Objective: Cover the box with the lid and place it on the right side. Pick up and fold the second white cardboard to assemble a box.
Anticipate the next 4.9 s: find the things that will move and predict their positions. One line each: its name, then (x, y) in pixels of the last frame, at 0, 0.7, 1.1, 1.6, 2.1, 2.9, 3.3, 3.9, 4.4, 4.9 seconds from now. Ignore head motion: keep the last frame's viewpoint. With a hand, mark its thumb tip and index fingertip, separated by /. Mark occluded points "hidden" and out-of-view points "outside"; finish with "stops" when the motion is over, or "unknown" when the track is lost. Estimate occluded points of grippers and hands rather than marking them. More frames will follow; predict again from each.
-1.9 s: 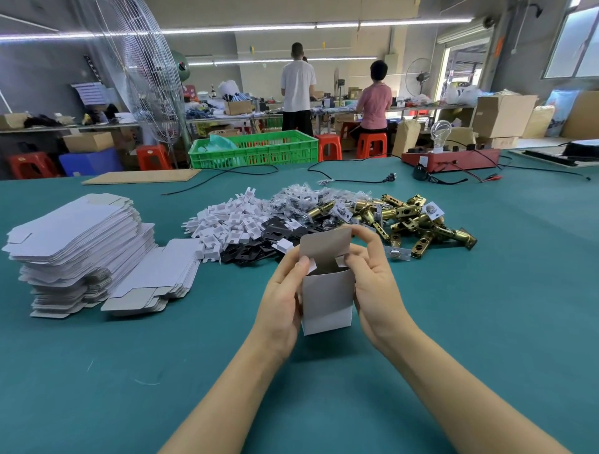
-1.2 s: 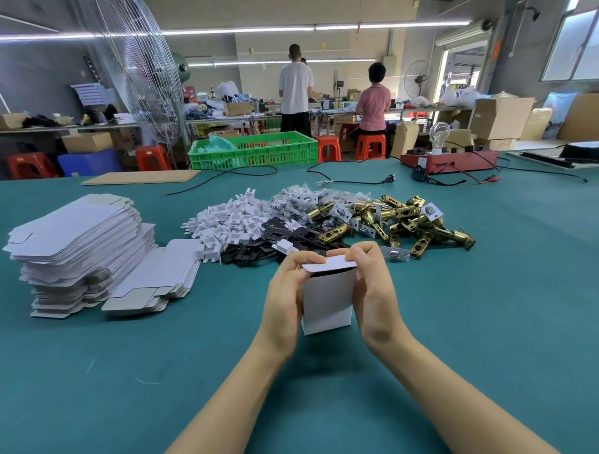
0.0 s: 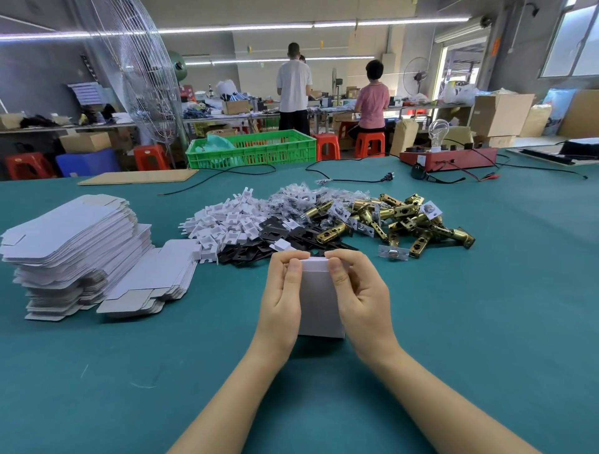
white cardboard box: (319, 299) (318, 298) (338, 283) (333, 293) (455, 270) (473, 281) (492, 286) stops
white folding cardboard box: (153, 272) (153, 272) (153, 272) (153, 272) (153, 272) (153, 272) (153, 272) (153, 272) (171, 265) (338, 280)
left hand: (296, 260)/(309, 259) (303, 265)/(306, 272) (329, 283)/(317, 251) (313, 283)/(322, 283) (318, 281)/(328, 296) (319, 283)/(329, 299) (316, 287)/(326, 296) (190, 260)/(186, 243) (165, 277)/(172, 271) (293, 281)/(307, 279)
right hand: (332, 260)/(322, 256) (322, 271)/(326, 267) (359, 247)/(359, 252) (311, 320)/(333, 255) (444, 285)/(470, 254) (441, 294)/(487, 273) (383, 273)/(388, 282) (408, 297)/(388, 296) (411, 295)/(393, 294) (381, 272)/(373, 271)

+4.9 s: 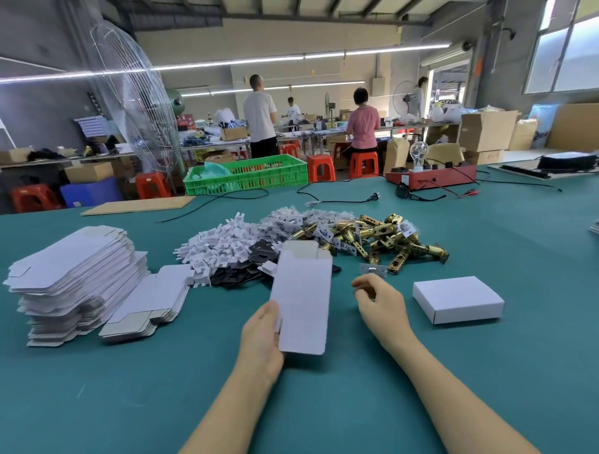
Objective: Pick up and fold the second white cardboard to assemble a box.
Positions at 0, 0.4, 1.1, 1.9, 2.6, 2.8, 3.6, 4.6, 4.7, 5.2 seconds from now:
white folding cardboard box: (302, 298) (306, 288) (313, 280) (294, 294) (299, 291) (299, 291) (327, 299) (315, 302) (315, 303) (310, 306)
left hand: (275, 301)/(288, 298) (295, 299)/(295, 284) (299, 301)/(302, 283) (315, 313)/(275, 264) (320, 309)/(284, 285) (306, 297)/(284, 280) (325, 295)/(328, 286) (305, 293)/(290, 257) (304, 292)/(292, 256) (293, 268)/(303, 261)
right hand: (357, 289)/(350, 288) (326, 286)/(350, 250) (320, 280)/(339, 260) (308, 290)/(329, 293) (309, 287)/(328, 293) (310, 287)/(320, 287) (364, 260)/(344, 273) (357, 255)/(334, 240) (352, 253)/(332, 239) (341, 250)/(308, 257)

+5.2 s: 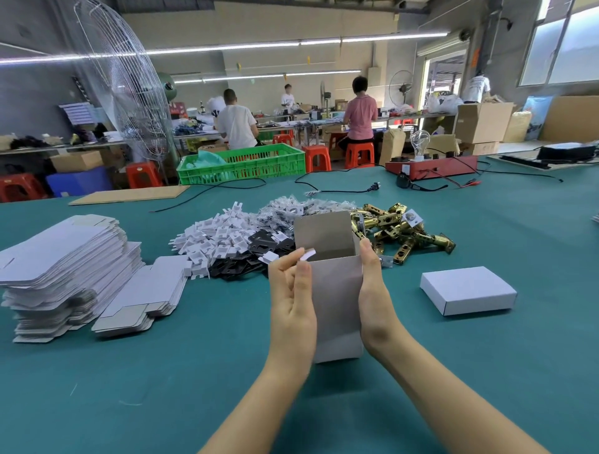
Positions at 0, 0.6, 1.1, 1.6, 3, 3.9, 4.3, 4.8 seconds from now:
left hand: (304, 258)/(314, 250) (306, 254)/(305, 237) (304, 247)/(321, 235) (320, 238)/(324, 244) (321, 250)/(329, 248) (324, 249)/(331, 252) (321, 248)/(328, 257) (320, 248)/(327, 256)
right hand: (353, 239)/(318, 247) (342, 245)/(320, 251) (352, 240)/(342, 228) (358, 248)/(337, 248) (349, 248)/(341, 243) (348, 246)/(342, 244) (350, 244)/(340, 248) (349, 243)/(332, 249)

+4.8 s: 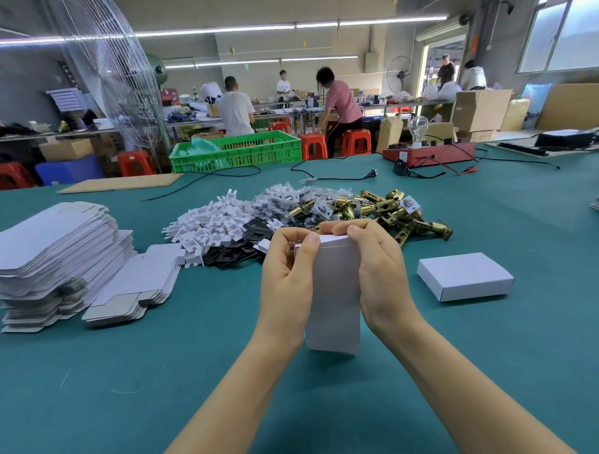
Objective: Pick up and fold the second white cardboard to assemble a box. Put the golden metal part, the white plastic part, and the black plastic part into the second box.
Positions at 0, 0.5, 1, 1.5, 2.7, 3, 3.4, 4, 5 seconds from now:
white folding cardboard box: (333, 290) (332, 290) (310, 263) (300, 265) (303, 279) (246, 262) (241, 264) (249, 264) (263, 264)
left hand: (317, 233)/(323, 241) (310, 240)/(324, 241) (301, 259)/(308, 245) (287, 265)/(274, 248) (320, 290)/(309, 269) (257, 262)/(247, 263) (253, 261)/(242, 263) (261, 262)/(250, 266) (276, 266)/(266, 266)
right hand: (346, 228)/(329, 234) (349, 239)/(332, 233) (325, 229)/(307, 262) (319, 279)/(315, 256) (314, 274)/(307, 259) (376, 291)/(352, 276) (378, 297)/(368, 289) (332, 258)/(335, 251) (356, 229)/(369, 228)

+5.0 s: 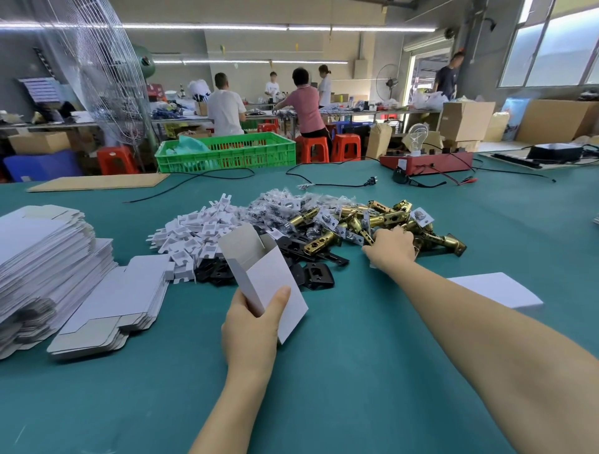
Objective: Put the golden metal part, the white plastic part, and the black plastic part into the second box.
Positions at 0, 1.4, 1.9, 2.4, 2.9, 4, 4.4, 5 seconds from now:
white folding cardboard box: (269, 285) (315, 287) (320, 295) (317, 298) (312, 298) (240, 284) (243, 283) (320, 299)
golden metal latch: hidden (369, 232) (333, 264) hidden hidden hidden hidden hidden
white plastic part: (273, 264) (273, 264) (273, 264) (273, 264) (273, 264) (269, 260) (283, 246) (390, 240)
left hand: (284, 287)/(272, 287) (324, 310)/(308, 302) (329, 314)/(317, 301) (326, 312)/(316, 310) (321, 307)/(314, 296) (251, 285)/(245, 301) (255, 285)/(247, 302) (333, 314)/(323, 292)
right hand: (364, 242)/(377, 241) (397, 182)/(396, 190) (332, 220)/(353, 223) (324, 254)/(334, 254) (370, 235)/(325, 221) (266, 265)/(274, 246) (277, 249)/(282, 241) (400, 229)/(402, 231)

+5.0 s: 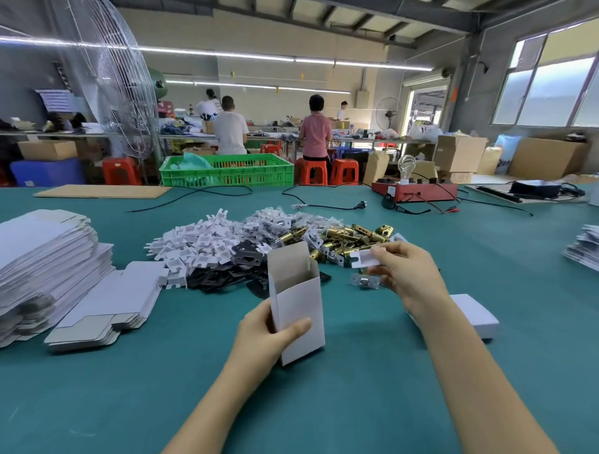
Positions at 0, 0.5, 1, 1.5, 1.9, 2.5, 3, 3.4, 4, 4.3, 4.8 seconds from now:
white folding cardboard box: (297, 307) (305, 315) (304, 317) (267, 294) (258, 294) (258, 293) (257, 291) (256, 291) (260, 292) (264, 293) (265, 293)
white plastic part: (365, 258) (303, 262) hidden hidden hidden hidden hidden hidden hidden hidden hidden
black plastic plate: hidden hidden hidden hidden hidden hidden hidden hidden (340, 286) (342, 270) (342, 263)
black plastic plate: hidden hidden hidden hidden hidden hidden hidden hidden (335, 294) (346, 278) (358, 301)
left hand: (308, 321)/(300, 301) (314, 331)/(312, 308) (315, 330)/(312, 305) (279, 304)/(271, 294) (272, 299)/(261, 292) (271, 300)/(262, 292) (273, 299)/(264, 290) (270, 298)/(262, 292) (274, 298)/(263, 290) stops
right hand: (372, 249)/(374, 250) (305, 246)/(291, 249) (308, 266)/(285, 270) (383, 270)/(357, 275) (362, 291)/(338, 287) (313, 248)/(312, 247) (305, 250)/(307, 254) (296, 269)/(298, 265) (339, 275)/(348, 284) (349, 265)/(348, 273) (350, 266)/(347, 260)

